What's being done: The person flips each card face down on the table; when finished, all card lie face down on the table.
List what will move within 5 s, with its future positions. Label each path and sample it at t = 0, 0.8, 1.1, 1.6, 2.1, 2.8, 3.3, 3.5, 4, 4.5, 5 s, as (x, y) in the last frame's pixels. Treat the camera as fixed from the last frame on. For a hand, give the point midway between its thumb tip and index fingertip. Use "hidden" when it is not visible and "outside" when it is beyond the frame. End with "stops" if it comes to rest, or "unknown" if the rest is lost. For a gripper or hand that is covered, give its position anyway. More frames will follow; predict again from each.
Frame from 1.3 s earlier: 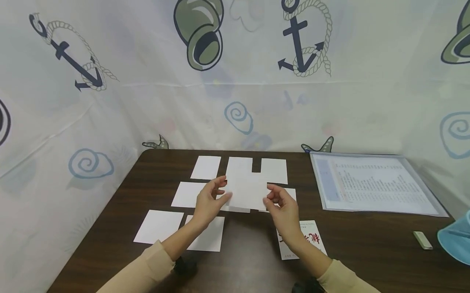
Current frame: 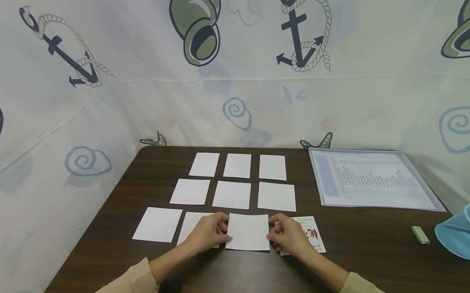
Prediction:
white card with red calligraphy: (300, 235) (300, 235) (300, 235) (300, 235) (300, 235) (300, 237) (300, 236) (301, 237) (301, 235) (296, 217) (290, 200)
left hand: (224, 228) (224, 230) (228, 225) (266, 227) (273, 229) (274, 232) (274, 230) (275, 230) (274, 226) (272, 203) (268, 189)
right hand: (261, 228) (263, 232) (271, 221) (302, 216) (303, 222) (304, 225) (306, 224) (306, 224) (307, 219) (304, 207) (287, 203)

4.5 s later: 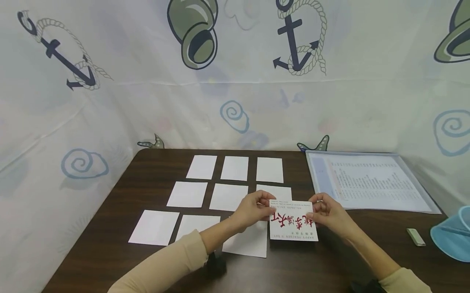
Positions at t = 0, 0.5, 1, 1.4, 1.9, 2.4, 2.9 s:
white card with red calligraphy: (292, 220) (287, 202) (284, 194) (283, 185) (290, 205) (296, 232) (297, 241)
left hand: (269, 206) (265, 192) (272, 180) (255, 183) (264, 203) (271, 226) (271, 240)
right hand: (301, 210) (284, 205) (281, 199) (296, 190) (303, 205) (306, 228) (309, 239)

